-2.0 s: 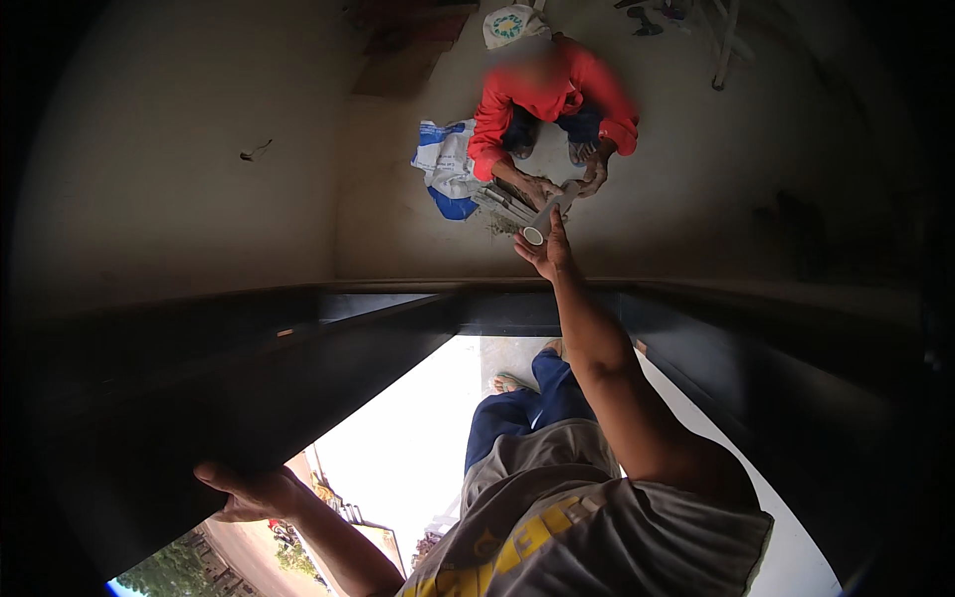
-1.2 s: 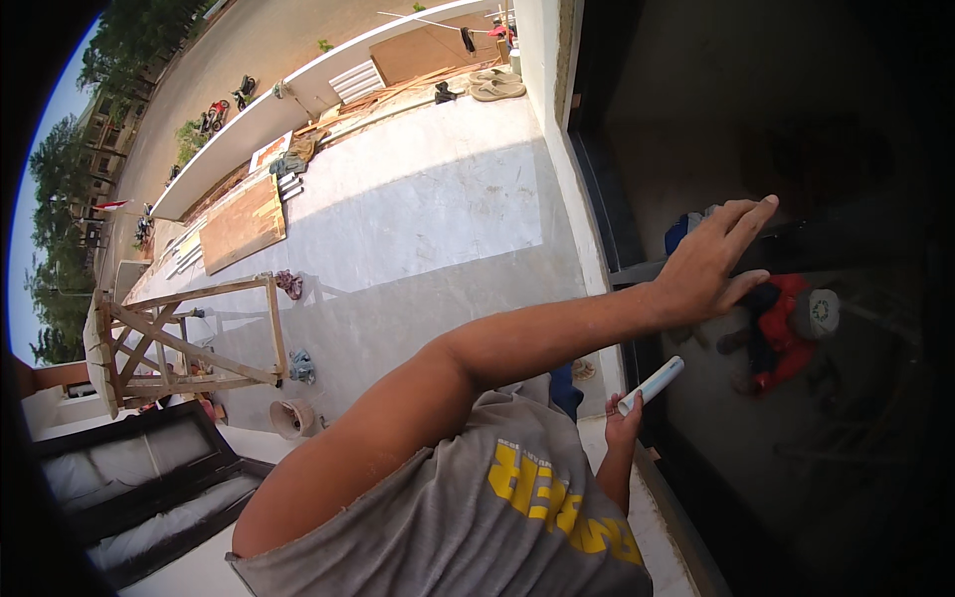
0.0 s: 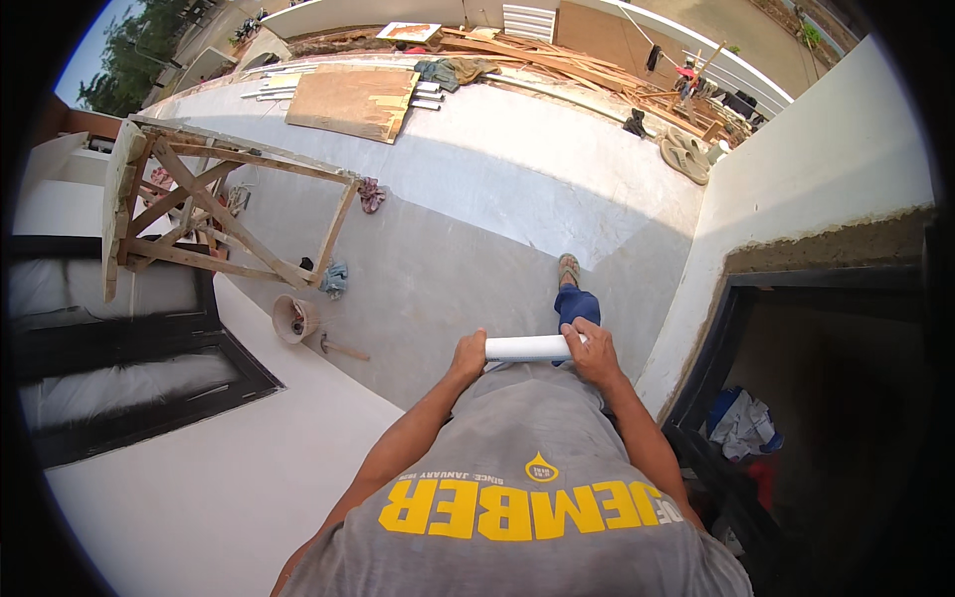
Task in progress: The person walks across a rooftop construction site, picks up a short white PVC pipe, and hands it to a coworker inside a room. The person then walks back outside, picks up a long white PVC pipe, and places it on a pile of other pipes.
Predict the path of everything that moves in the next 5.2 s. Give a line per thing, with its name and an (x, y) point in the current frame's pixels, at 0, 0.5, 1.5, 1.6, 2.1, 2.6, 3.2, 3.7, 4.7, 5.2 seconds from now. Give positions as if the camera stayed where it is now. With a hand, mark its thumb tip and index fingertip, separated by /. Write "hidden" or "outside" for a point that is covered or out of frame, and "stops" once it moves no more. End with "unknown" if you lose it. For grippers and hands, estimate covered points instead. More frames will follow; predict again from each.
short white PVC pipe: (530, 348) (483, 203) (376, 49) (366, 45) (259, 80) (282, 61) (224, 83) (195, 96) (176, 91) (193, 81)
left hand: (483, 326)/(489, 352) (430, 237)/(441, 256) (338, 147)/(347, 150) (331, 168)/(338, 169) (276, 133)/(281, 132) (215, 103)/(219, 104) (187, 97)/(190, 98) (178, 100)/(180, 101) (184, 137)/(187, 140) (162, 135)/(163, 134)
right hand: (567, 325)/(578, 337) (512, 200)/(522, 201) (402, 68)/(416, 60) (387, 61)/(405, 54) (279, 84)/(291, 80) (296, 69)/(311, 63) (237, 88)/(248, 82) (208, 98)/(214, 94) (185, 94)/(191, 89) (199, 85)/(203, 82)

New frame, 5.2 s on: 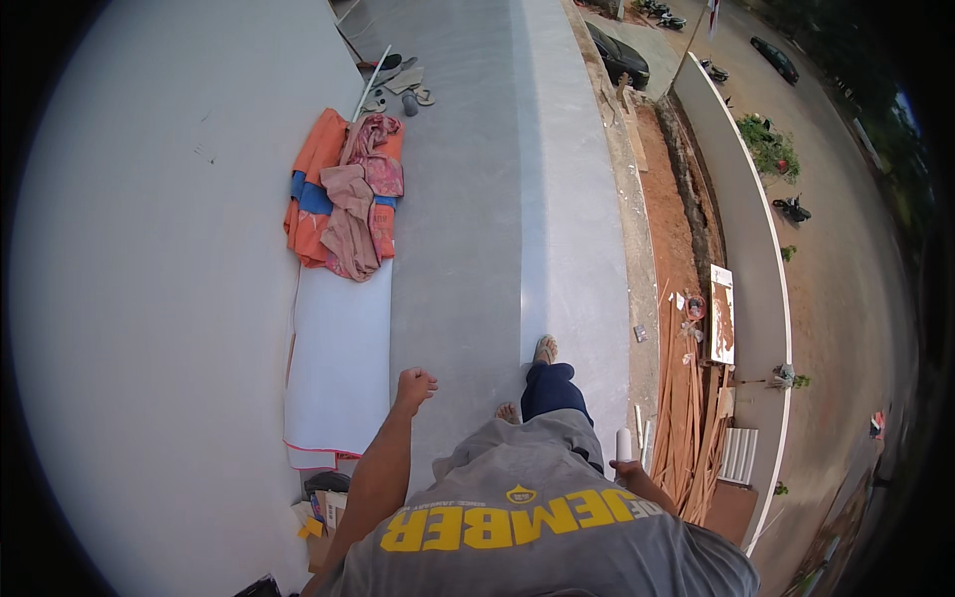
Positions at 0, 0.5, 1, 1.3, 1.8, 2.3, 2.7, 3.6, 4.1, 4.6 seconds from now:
short white PVC pipe: (624, 449) (594, 231) (534, 96) (523, 54) (511, 11) outside (407, 32) (388, 67) stops
left hand: (425, 378)/(431, 383) (440, 275)/(437, 285) (429, 146)/(430, 149) (462, 107)/(466, 111) (459, 30)/(456, 36) (430, 2)/(430, 7) outside (388, 46)/(386, 50) stops
right hand: (604, 460)/(613, 469) (583, 245)/(593, 256) (534, 103)/(545, 108) (547, 116)/(557, 121) (507, 18)/(515, 19) outside (411, 29)/(415, 31) (382, 61)/(378, 62) stops

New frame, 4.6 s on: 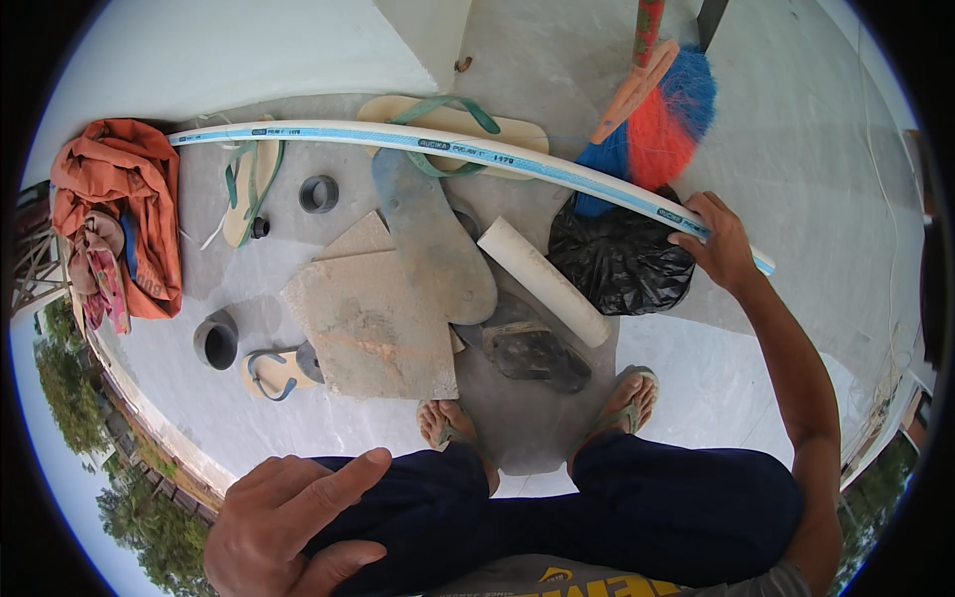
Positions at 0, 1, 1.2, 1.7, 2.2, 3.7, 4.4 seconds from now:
long white PVC pipe with blue stripe: (480, 152) (529, 157) (493, 148) (457, 133) (497, 147) stops
left hand: (394, 555)/(381, 457) (400, 556)/(382, 463) (414, 559)/(416, 478) outside/(446, 510) (426, 595)/(420, 512) outside/(450, 518) outside/(446, 521)
right hand: (680, 240)/(691, 214) (719, 264)/(725, 236) (700, 248)/(705, 218) (751, 270)/(757, 247) (794, 313)/(801, 285) (650, 219)/(660, 180) (743, 263)/(740, 237)

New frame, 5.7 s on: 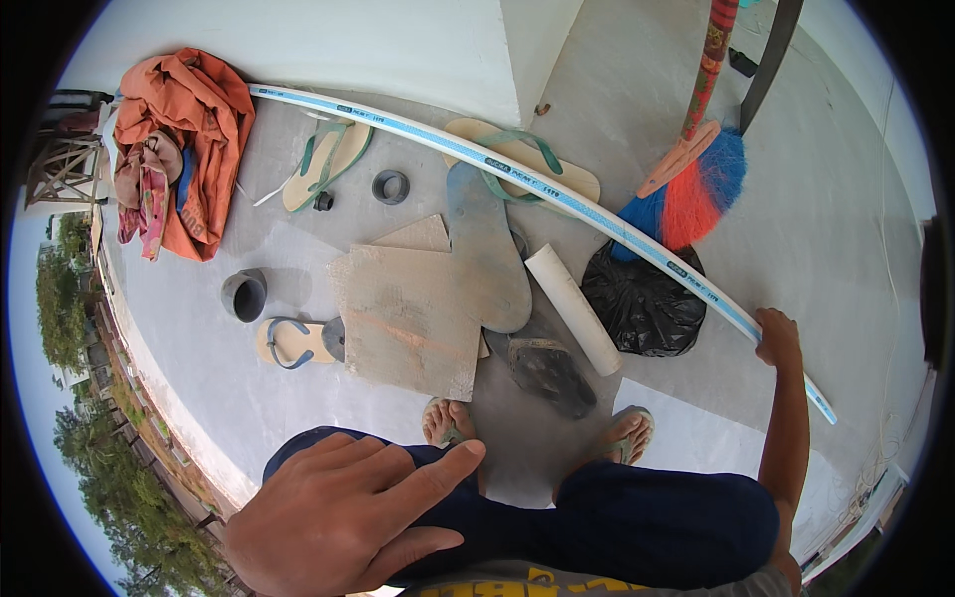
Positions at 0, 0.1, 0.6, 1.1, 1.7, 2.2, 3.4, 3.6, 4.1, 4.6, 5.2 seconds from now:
long white PVC pipe with blue stripe: (552, 193) (550, 191) (551, 188) (562, 191) (587, 228) (408, 109) stops
left hand: (460, 548)/(474, 450) (459, 548)/(476, 451) (454, 550)/(473, 454) (449, 560)/(468, 460) (436, 524)/(471, 450) (433, 412)/(436, 397) unknown
right hand: (765, 347)/(760, 327) (766, 346)/(760, 326) (769, 345)/(765, 327) (764, 343)/(764, 322) (653, 265)/(660, 247) (631, 335)/(640, 341) outside outside unknown

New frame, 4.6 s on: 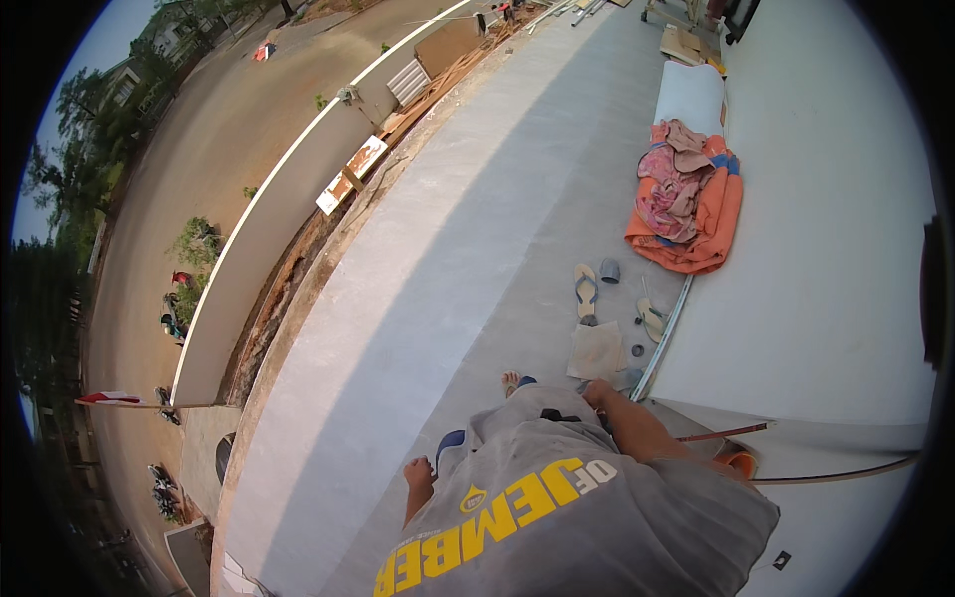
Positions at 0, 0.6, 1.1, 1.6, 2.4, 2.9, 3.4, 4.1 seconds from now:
left hand: (428, 453)/(428, 451) (439, 319)/(440, 325) (489, 147)/(487, 155) (531, 113)/(529, 121) (574, 27)/(576, 29) (582, 30)/(582, 33) (587, 9)/(589, 10) outside
right hand: (595, 405)/(594, 399) (610, 303)/(611, 305) (620, 281)/(618, 286) (660, 100)/(660, 103) (659, 108)/(659, 110) (668, 23)/(668, 26) (659, 37)/(661, 39) (661, 13)/(661, 15)

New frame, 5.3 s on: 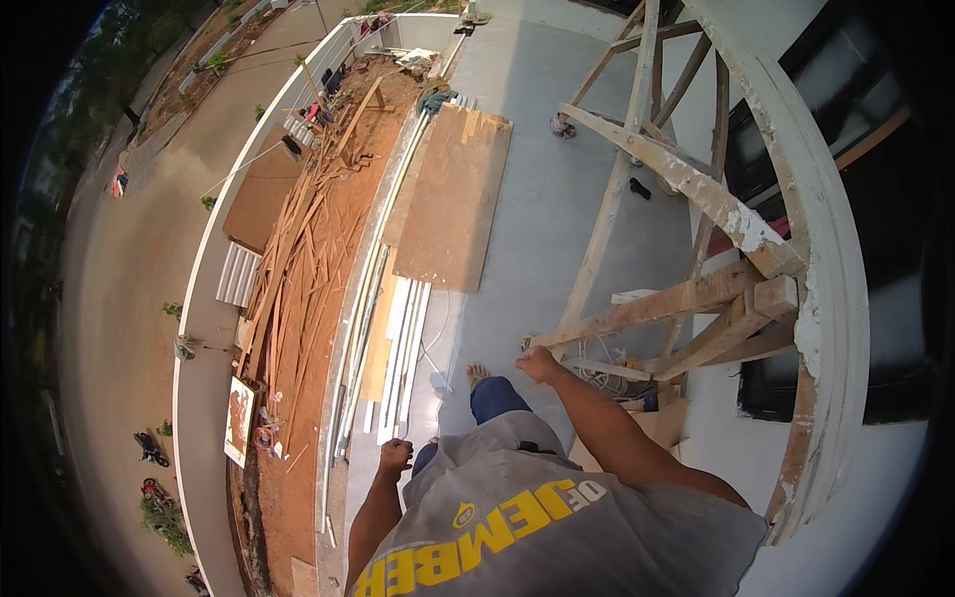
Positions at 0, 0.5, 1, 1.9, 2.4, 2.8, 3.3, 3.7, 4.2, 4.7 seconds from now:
left hand: (423, 438)/(422, 440) (452, 421)/(446, 420) (477, 418)/(474, 417) (488, 423)/(489, 417) (510, 496)/(513, 496) (484, 523)/(486, 538) (366, 417)/(361, 416) (366, 415)/(356, 409) (366, 418)/(363, 416) (359, 449)/(356, 440)
right hand: (529, 370)/(539, 371) outside outside outside outside (415, 410)/(417, 406) (388, 346)/(387, 343) (385, 322)/(378, 318) (383, 336)/(378, 329) (382, 334)/(377, 329)

